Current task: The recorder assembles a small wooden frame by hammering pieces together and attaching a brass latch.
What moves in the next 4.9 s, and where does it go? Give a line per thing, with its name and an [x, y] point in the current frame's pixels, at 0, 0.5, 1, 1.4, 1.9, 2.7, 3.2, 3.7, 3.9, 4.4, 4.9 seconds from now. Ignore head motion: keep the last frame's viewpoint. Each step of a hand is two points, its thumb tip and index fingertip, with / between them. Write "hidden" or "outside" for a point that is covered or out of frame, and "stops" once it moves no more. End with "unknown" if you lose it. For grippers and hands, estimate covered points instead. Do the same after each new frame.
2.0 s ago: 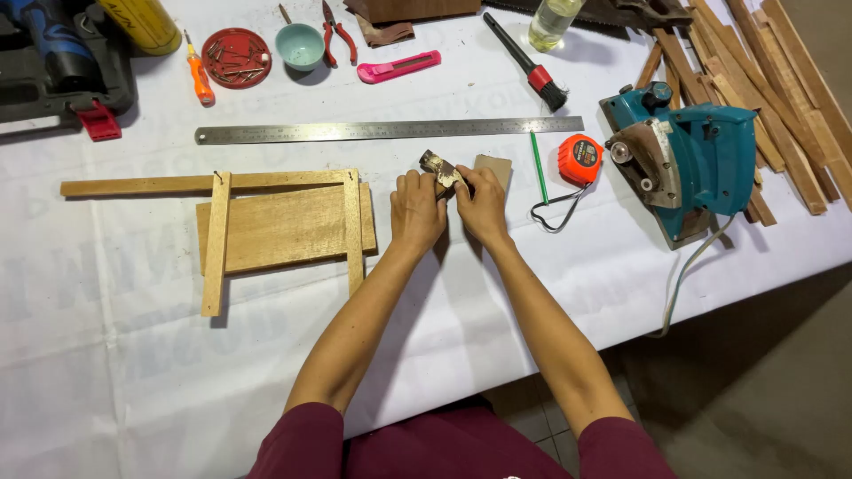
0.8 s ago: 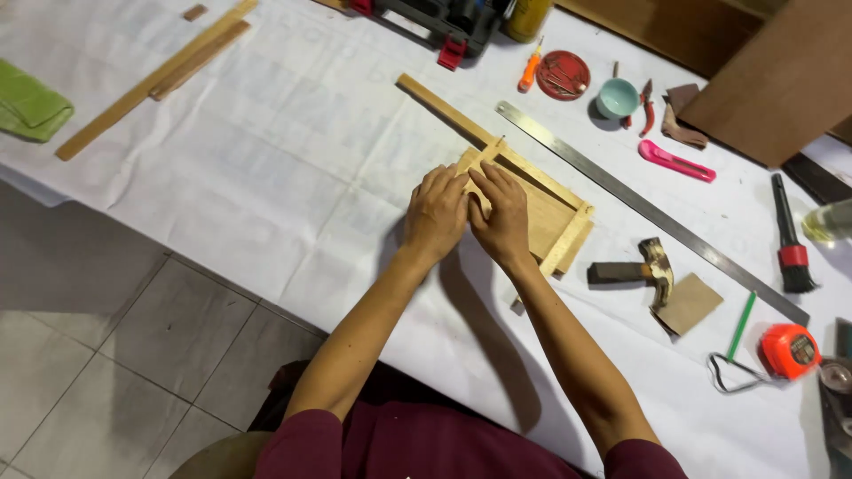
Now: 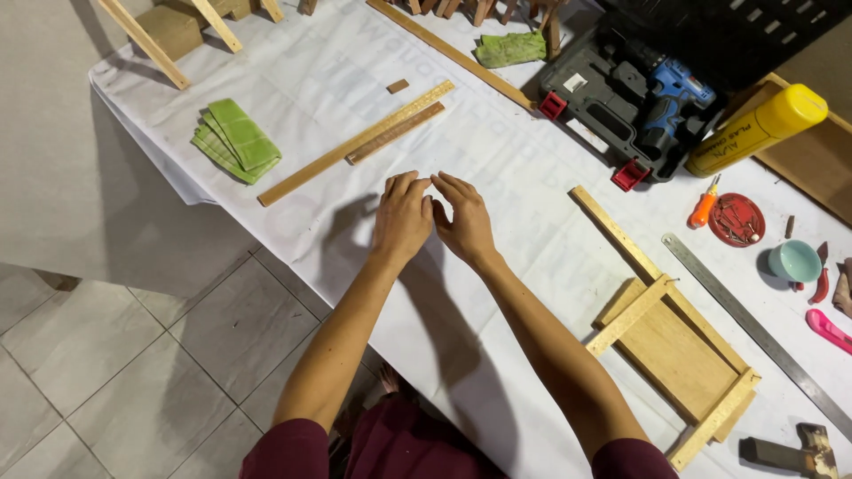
partly assembled wooden frame: [679, 339] [679, 339] [679, 339] [679, 339] [679, 339] [679, 339] [667, 352] [671, 350] [675, 344] [685, 342] [696, 350]
short wooden strip: [395, 133] [405, 132] [410, 140] [489, 187] [627, 314] [678, 380] [672, 359] [684, 346] [692, 337] [705, 350] [721, 406]
left hand: [428, 199]/[427, 181] [389, 164]/[389, 147] [390, 162]/[392, 155] [461, 188]/[467, 183] [580, 296]/[582, 290] [611, 357]/[621, 349] [600, 355]/[604, 332] [605, 348]/[614, 333] [610, 343]/[618, 328] [631, 347]/[639, 326] [649, 386]/[674, 367]
right hand: [437, 205]/[432, 175] [409, 156]/[392, 138] [408, 158]/[400, 146] [481, 203]/[477, 177] [590, 320]/[605, 292] [665, 408]/[698, 385] [674, 422]/[745, 419] [693, 427]/[746, 419] [700, 420]/[753, 412] [707, 413]/[745, 409] [701, 446]/[734, 436]

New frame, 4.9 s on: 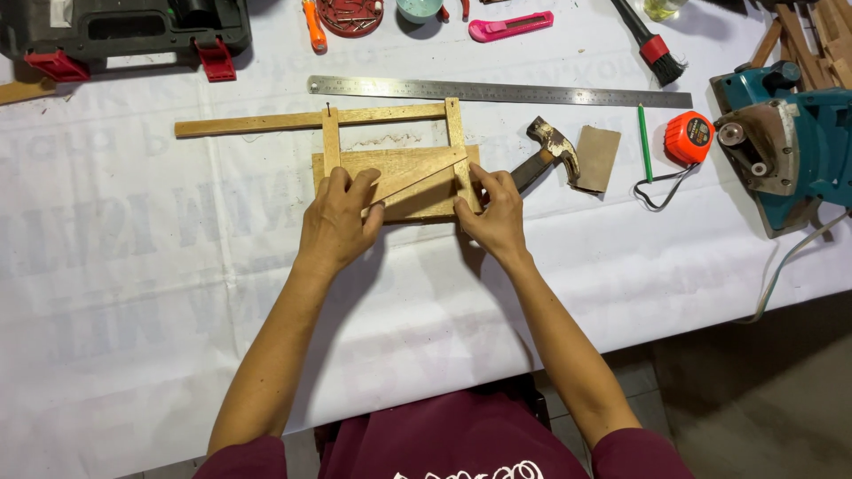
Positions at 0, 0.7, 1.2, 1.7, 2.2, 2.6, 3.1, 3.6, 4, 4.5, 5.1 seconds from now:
short wooden strip: [402, 181] [406, 200] [401, 215] [398, 218] [396, 217] [396, 215] [399, 213] stops
left hand: [377, 208]/[373, 175] [387, 218]/[396, 194] [389, 228]/[400, 209] [377, 236]/[377, 201] [347, 235]/[331, 191] [344, 232]/[332, 191] [351, 234]/[337, 195] [349, 229]/[348, 203] stops
right hand: [460, 201]/[476, 166] [473, 213]/[472, 176] [471, 210]/[472, 201] [471, 212]/[473, 205] [469, 211]/[473, 205] [470, 209]/[472, 203] [475, 208]/[476, 190] [473, 207]/[474, 189] [472, 205]/[472, 187] [469, 209]/[468, 195] [470, 214]/[468, 191]

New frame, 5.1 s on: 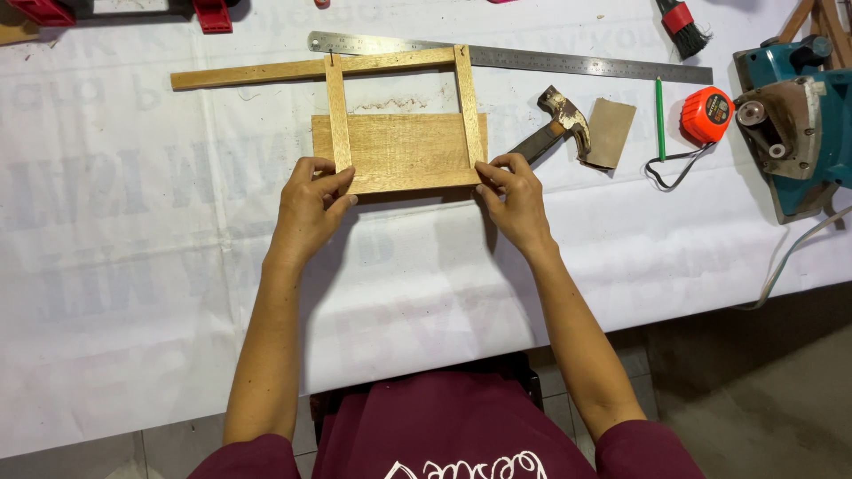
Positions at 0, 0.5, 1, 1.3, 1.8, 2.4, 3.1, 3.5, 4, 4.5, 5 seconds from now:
left hand: [355, 199]/[355, 175] [352, 193]/[354, 169] [347, 188]/[349, 169] [345, 186]/[348, 170] [344, 188]/[348, 173] [339, 191]/[343, 174] [334, 193]/[340, 172] [334, 203]/[337, 163] [362, 187]/[360, 162] [357, 85]/[355, 72] outside
right hand: [478, 187]/[477, 164] [476, 187]/[473, 162] [469, 192]/[463, 166] [469, 192]/[461, 166] [467, 192]/[458, 164] [466, 192]/[457, 169] [470, 194]/[456, 166] [464, 200]/[456, 160] [394, 196]/[382, 162] [373, 97]/[361, 69] outside

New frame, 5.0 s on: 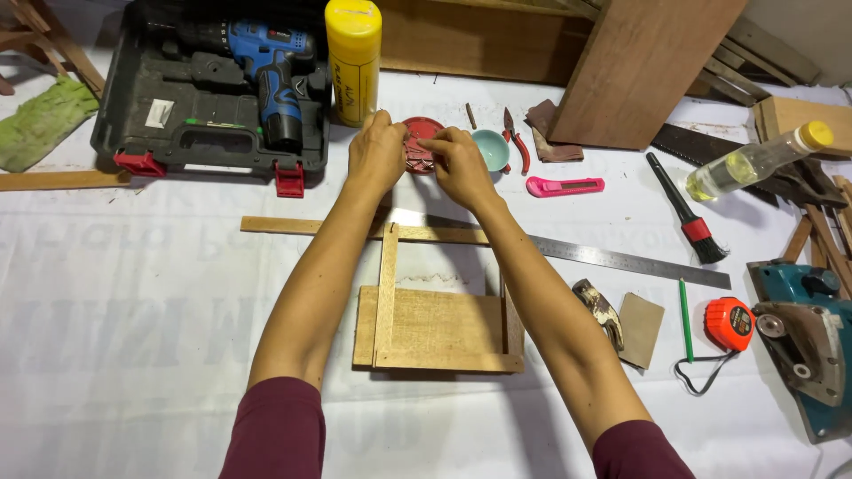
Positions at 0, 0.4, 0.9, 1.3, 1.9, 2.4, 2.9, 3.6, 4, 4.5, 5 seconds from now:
claw hammer: [596, 317] [596, 317] [596, 317] [596, 317] [596, 317] [596, 317] [596, 317] [596, 317] [595, 333] [583, 320] [530, 324]
small metal nail: hidden hidden hidden hidden hidden hidden [462, 178] [552, 323] [601, 341] [613, 349] [565, 365]
left hand: [399, 144]/[403, 138] [398, 153]/[400, 142] [393, 155]/[401, 150] [398, 145]/[399, 139] [412, 155]/[397, 132] [419, 142]/[406, 125] [458, 182]/[455, 174] [551, 335]/[556, 315] [586, 364]/[597, 329] [577, 354]/[586, 317] [538, 356]/[522, 314]
right hand: [438, 158]/[419, 141] [431, 157]/[409, 137] [431, 158]/[418, 153] [430, 161]/[412, 149] [433, 166]/[413, 150] [439, 138]/[431, 122] [468, 184]/[465, 174] [554, 326]/[552, 319] [604, 349]/[602, 342] [619, 354]/[615, 348] [566, 371]/[568, 366]

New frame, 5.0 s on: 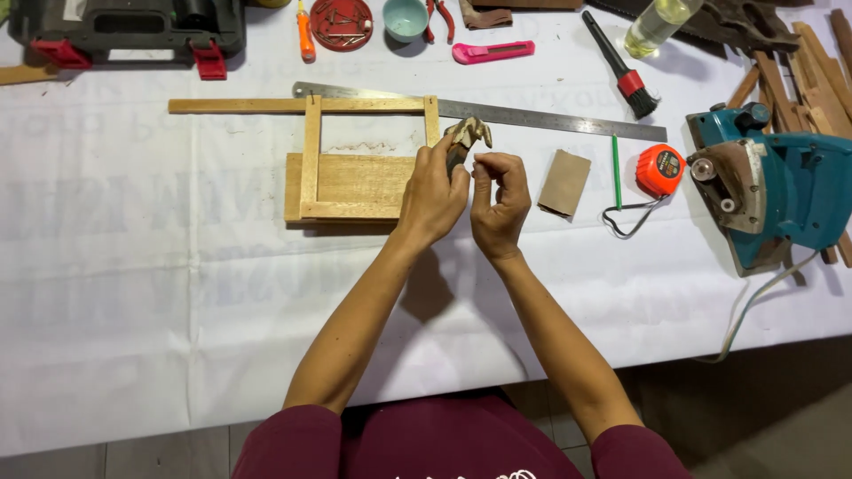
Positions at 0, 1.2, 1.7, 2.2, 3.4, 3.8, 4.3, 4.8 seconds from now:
claw hammer: [458, 149] [289, 188] [298, 187] stops
small metal nail: [475, 160] [302, 193] stops
left hand: [460, 168]/[447, 135] [290, 199]/[267, 191] [300, 206]/[272, 190] stops
right hand: [477, 166]/[479, 160] [311, 195]/[306, 191] [311, 200]/[308, 192] [315, 203]/[312, 196] [316, 201]/[311, 192] [319, 205]/[310, 193] [316, 207]/[310, 196] [311, 206]/[310, 198]

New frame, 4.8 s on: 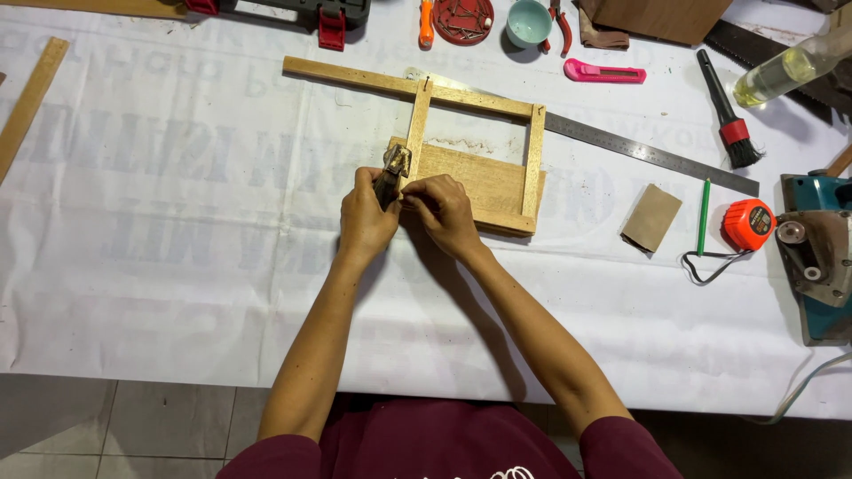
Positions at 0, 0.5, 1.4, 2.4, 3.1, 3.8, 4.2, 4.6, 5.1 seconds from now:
claw hammer: [391, 174] [392, 174] [392, 196] [401, 196] [400, 197] [401, 196] stops
left hand: [399, 200]/[379, 176] [399, 197]/[381, 177] [400, 214]/[385, 192] [407, 216]/[391, 193] [402, 219]/[387, 198] [403, 218]/[387, 196] [405, 217]/[390, 193] [407, 213]/[388, 188] [411, 212]/[393, 189]

